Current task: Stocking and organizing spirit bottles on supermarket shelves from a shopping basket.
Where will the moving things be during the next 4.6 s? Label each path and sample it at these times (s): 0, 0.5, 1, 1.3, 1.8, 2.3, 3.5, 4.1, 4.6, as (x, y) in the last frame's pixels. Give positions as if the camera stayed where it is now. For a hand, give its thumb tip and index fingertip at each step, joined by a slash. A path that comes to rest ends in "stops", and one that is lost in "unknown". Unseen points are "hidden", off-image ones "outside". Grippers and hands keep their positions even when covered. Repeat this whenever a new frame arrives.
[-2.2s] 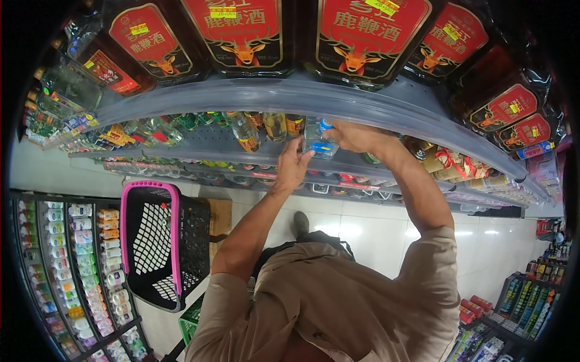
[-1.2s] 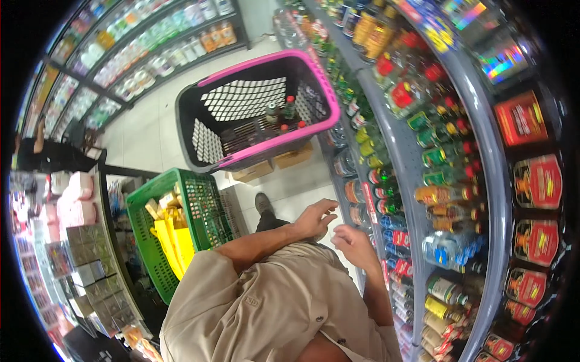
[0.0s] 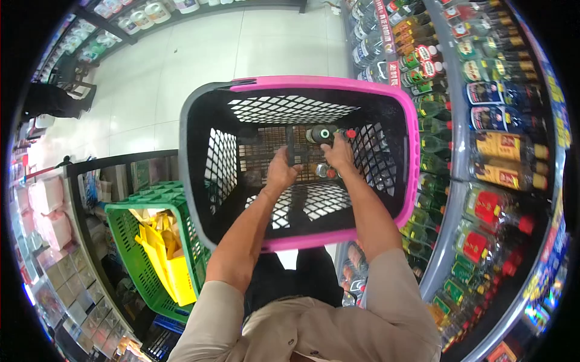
dark bottle with white-green label and cap: (318, 135) (316, 135) (316, 143) (333, 168) (357, 328) outside outside outside outside
left hand: (301, 168)/(287, 149) (313, 154)/(307, 132) (309, 157)/(301, 130) (315, 184)/(312, 145) (335, 309)/(361, 291) (355, 351)/(381, 346) (381, 355)/(398, 349) (383, 348)/(398, 342) (383, 347)/(398, 341)
right hand: (324, 145)/(337, 132) (315, 141)/(323, 135) (319, 144)/(327, 139) (351, 171)/(358, 165) (354, 351)/(375, 348) outside outside outside (415, 361)/(419, 356)

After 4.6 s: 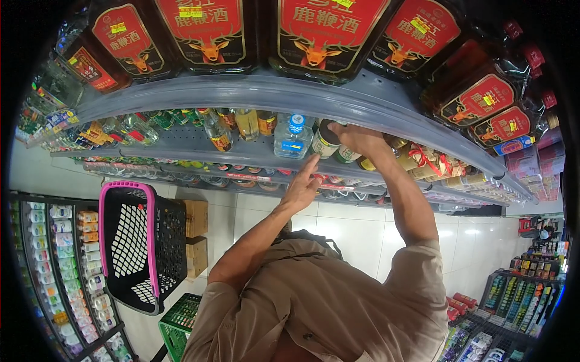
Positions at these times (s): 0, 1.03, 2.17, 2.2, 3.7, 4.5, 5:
clear bottle with yellow label and red cap: hidden hidden (148, 245) (148, 245) (169, 226) (109, 256) (134, 265)
left hand: (318, 181)/(316, 155) (265, 265)/(267, 258) (217, 285)/(221, 282) (214, 288)/(219, 285) (161, 245)/(161, 248) (123, 263)/(109, 260) (148, 273)/(132, 259)
right hand: (328, 127)/(336, 115) (330, 126)/(337, 109) (216, 251)/(213, 242) (209, 255)/(207, 245) (167, 227)/(167, 226) (93, 257)/(89, 251) (115, 283)/(110, 270)

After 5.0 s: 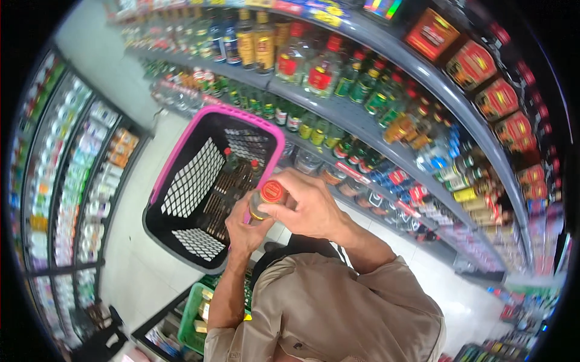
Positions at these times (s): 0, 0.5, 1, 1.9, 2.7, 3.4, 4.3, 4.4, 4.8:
clear bottle with yellow label and red cap: (265, 200) (349, 200) (416, 170) (425, 148) stops
left hand: (276, 216)/(257, 193) (340, 218)/(335, 189) (399, 187)/(397, 163) (413, 165)/(403, 148) (409, 165)/(401, 149) (410, 161)/(404, 149) (314, 210)/(309, 203) (296, 219)/(290, 212) (244, 223)/(235, 217)
right hand: (266, 208)/(272, 186) (360, 200)/(369, 190) (429, 170)/(434, 164) (437, 144)/(440, 138) (435, 140)/(436, 150) (434, 141)/(439, 134) (326, 189)/(322, 185) (306, 193)/(303, 188) (264, 160)/(263, 151)

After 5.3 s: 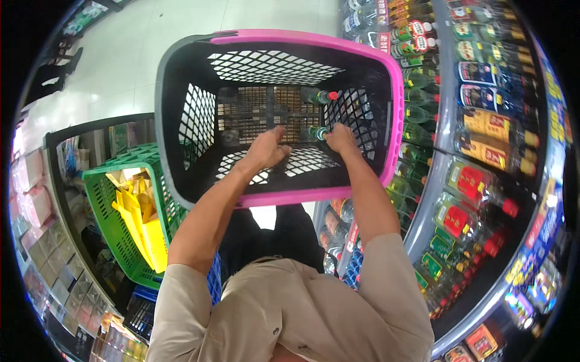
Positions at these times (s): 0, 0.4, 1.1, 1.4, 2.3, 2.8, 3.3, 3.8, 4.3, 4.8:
clear bottle with green label and red cap: (317, 134) (318, 132) (313, 127) (327, 142) (356, 287) (416, 291) (437, 260) (438, 248) (438, 244) (443, 251)
left hand: (288, 147)/(282, 128) (299, 146)/(295, 137) (296, 145)/(297, 122) (298, 149)/(304, 116) (332, 265)/(353, 248) (391, 276)/(413, 263) (415, 250)/(429, 233) (416, 243)/(426, 223) (417, 241)/(427, 221) (404, 239)/(421, 224)
right hand: (326, 136)/(336, 132) (324, 138)/(330, 136) (334, 135)/(337, 134) (362, 159)/(364, 150) (361, 312)/(383, 308) (423, 304)/(427, 304) (445, 274)/(447, 271) (447, 259)/(448, 255) (446, 250)/(445, 245) (427, 271)/(433, 266)

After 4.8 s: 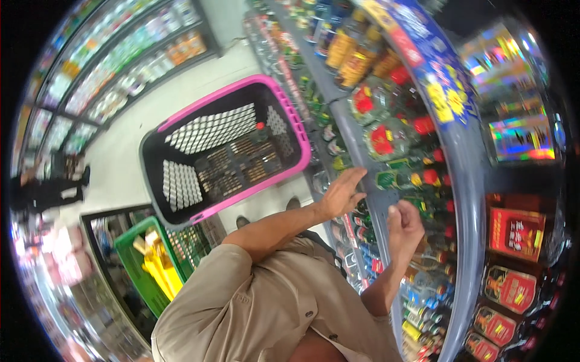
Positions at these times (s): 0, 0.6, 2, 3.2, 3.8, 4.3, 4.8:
clear bottle with green label and red cap: (259, 134) (259, 134) (247, 138) (259, 247) (389, 245) (401, 210) (403, 210)
left hand: (360, 194)/(362, 170) (243, 196)/(233, 179) (248, 157)/(240, 142) (259, 246)/(255, 217) (371, 234)/(387, 216) (390, 221)/(399, 197) (391, 217)/(400, 197)
right hand: (392, 207)/(398, 199) (271, 163)/(276, 157) (255, 133)/(259, 128) (270, 253)/(291, 239) (390, 250)/(411, 249) (366, 245)/(376, 241) (371, 228)/(388, 222)

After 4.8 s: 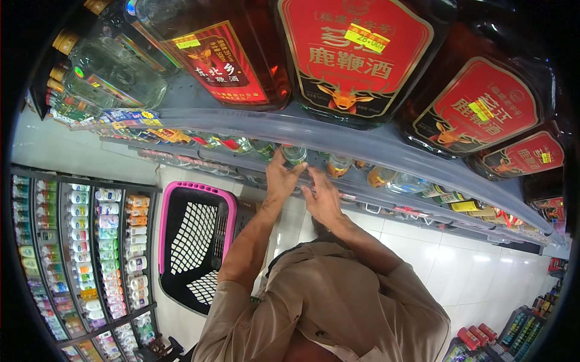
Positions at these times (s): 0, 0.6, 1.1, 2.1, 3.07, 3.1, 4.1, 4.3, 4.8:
black shopping basket with pink rim: (199, 247) (199, 247) (199, 247) (199, 247) (199, 247) (199, 247) (214, 241) (215, 240) (216, 237)
left hand: (305, 164)/(292, 145) (305, 163)/(295, 150) (306, 163)/(295, 152) (304, 175)/(282, 150) (250, 288)/(252, 282) (250, 290)/(251, 285) (210, 303)/(204, 303) stops
right hand: (305, 188)/(310, 169) (304, 178)/(312, 158) (305, 178)/(311, 159) (313, 187)/(317, 170) (292, 243)/(294, 242) (293, 242)/(295, 242) (288, 231)/(284, 233) (263, 220)/(268, 218) (236, 227)/(246, 223)

